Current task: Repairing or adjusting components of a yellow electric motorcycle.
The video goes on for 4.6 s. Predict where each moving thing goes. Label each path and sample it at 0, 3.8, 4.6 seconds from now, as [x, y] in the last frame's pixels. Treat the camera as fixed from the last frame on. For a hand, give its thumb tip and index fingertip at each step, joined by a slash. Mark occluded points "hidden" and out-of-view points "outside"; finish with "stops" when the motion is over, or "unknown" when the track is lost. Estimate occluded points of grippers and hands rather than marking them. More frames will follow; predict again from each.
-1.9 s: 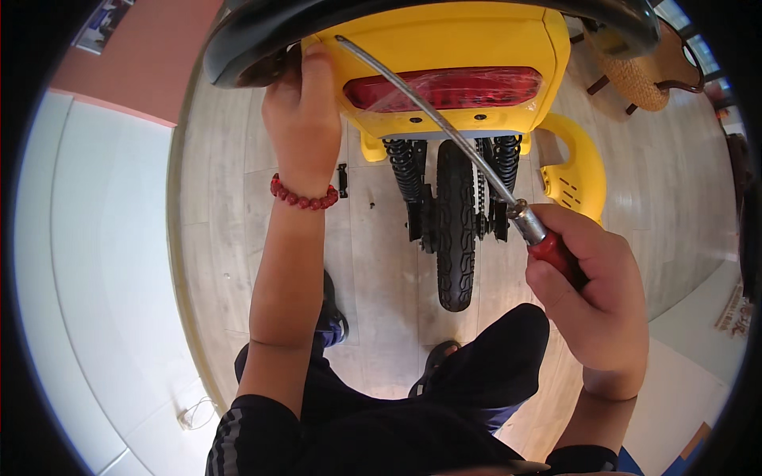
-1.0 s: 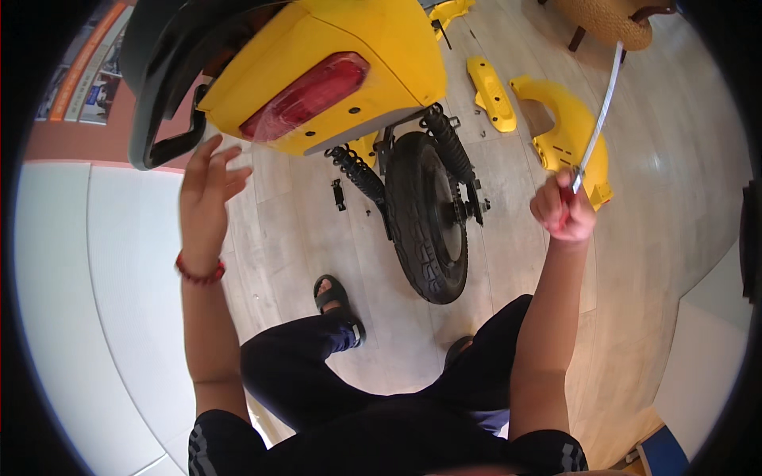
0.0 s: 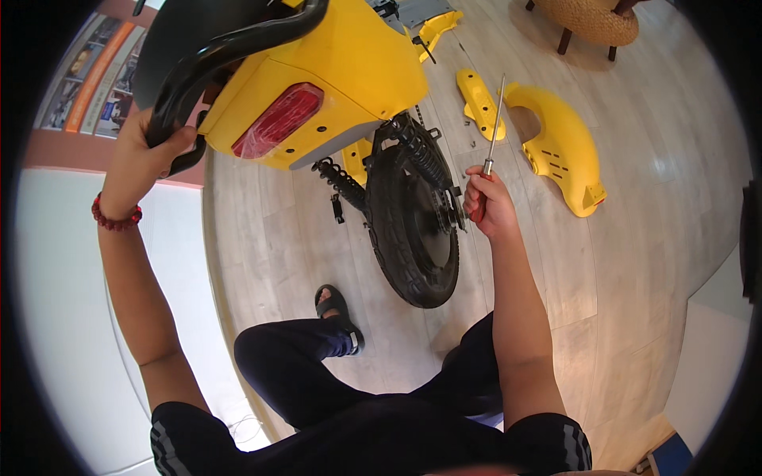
red-handled screwdriver: [491, 152] [521, 241] [521, 241]
yellow motorcycle side panel: [375, 54] hidden [391, 105]
right hand: [475, 177]/[470, 172] [350, 129]/[351, 124] [355, 131]/[354, 118]

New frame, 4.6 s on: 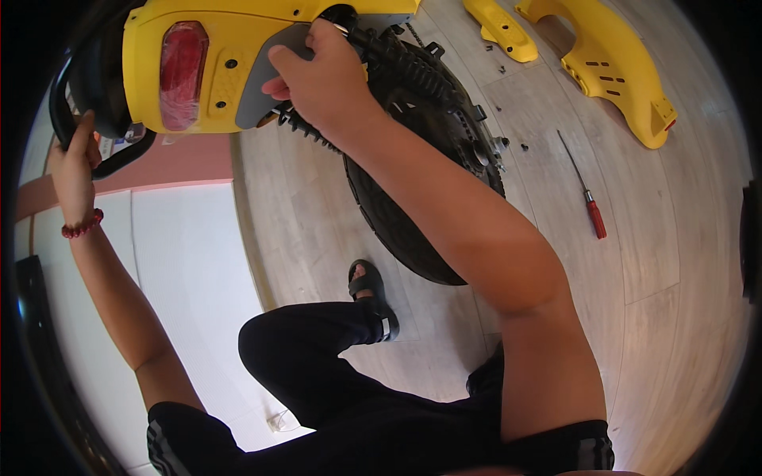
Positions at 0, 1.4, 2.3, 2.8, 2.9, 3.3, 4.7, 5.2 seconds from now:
black motorcycle seat: [100, 77] [100, 77] [100, 77] [100, 77] [100, 77] [100, 77] outside hidden
yellow motorcycle side panel: [321, 7] outside outside [349, 28] [339, 31] [288, 53] [310, 49] [338, 31]
left hand: [88, 112]/[90, 138] [95, 113]/[97, 131] [128, 135]/[119, 156] [126, 165]/[111, 177] [122, 169]/[108, 179] [107, 192]/[113, 189] outside unknown
right hand: [278, 51]/[285, 42] [328, 3]/[332, 2] [381, 10]/[381, 29] [387, 28]/[379, 60] [379, 32]/[372, 60] [356, 37]/[334, 63] [360, 41]/[341, 60] [378, 39]/[359, 57]

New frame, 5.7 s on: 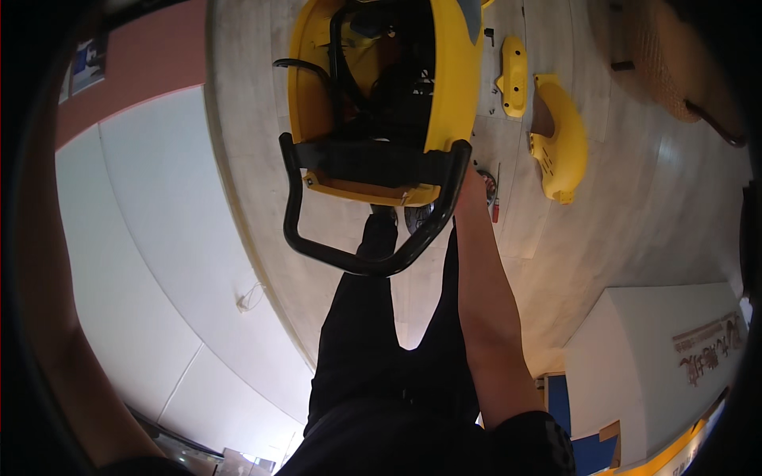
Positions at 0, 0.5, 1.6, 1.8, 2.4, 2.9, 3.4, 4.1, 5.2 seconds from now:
yellow motorcycle side panel: [456, 77] [475, 59] [493, 59] [491, 59] [491, 66] [488, 74] [469, 112] [486, 68] [516, 56]
right hand: [467, 152]/[452, 153] [530, 115]/[529, 111] [464, 108]/[464, 63] [459, 107]/[461, 64] [454, 108]/[452, 71] [448, 103]/[450, 62] [425, 101]/[423, 45] [450, 92]/[475, 55] outside

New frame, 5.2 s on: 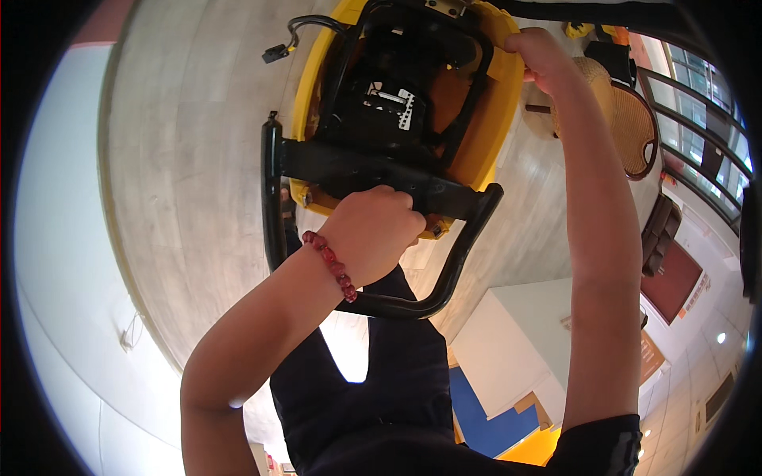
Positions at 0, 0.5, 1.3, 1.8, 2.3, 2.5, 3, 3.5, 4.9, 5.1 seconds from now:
yellow motorcycle side panel: [500, 101] [491, 107] [494, 104] [499, 104] [488, 106] [489, 103] [491, 104] [484, 104] [484, 111] [482, 111]
left hand: [410, 237]/[408, 230] outside outside outside outside outside outside outside outside outside
right hand: [508, 45]/[505, 44] [500, 42]/[497, 40] [507, 56]/[506, 52] [512, 55]/[503, 48] [494, 47]/[490, 44] [492, 38]/[488, 35] [499, 46]/[496, 38] [486, 28]/[486, 30] [486, 23]/[496, 30] [483, 21]/[497, 30]

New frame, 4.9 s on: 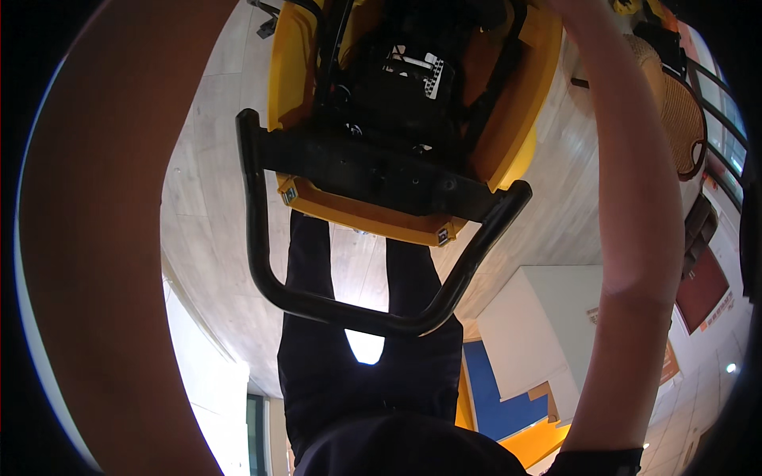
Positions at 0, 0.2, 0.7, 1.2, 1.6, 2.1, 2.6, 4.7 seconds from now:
yellow motorcycle side panel: [532, 89] [528, 89] [520, 86] [507, 97] [491, 103] [493, 103] [535, 86] hidden
left hand: outside outside outside outside outside outside outside [317, 315]/[315, 301]

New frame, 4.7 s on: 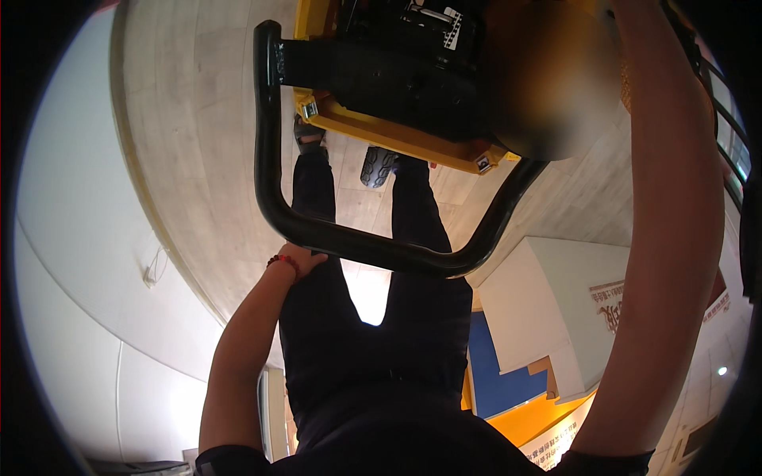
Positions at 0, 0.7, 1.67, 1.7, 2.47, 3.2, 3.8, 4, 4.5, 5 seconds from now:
yellow motorcycle side panel: hidden [561, 46] [546, 34] stops
left hand: [321, 250]/[319, 238] [324, 254]/[316, 233] [324, 251]/[308, 226] [324, 251]/[308, 226] [325, 243]/[315, 228] [325, 231]/[314, 217] stops

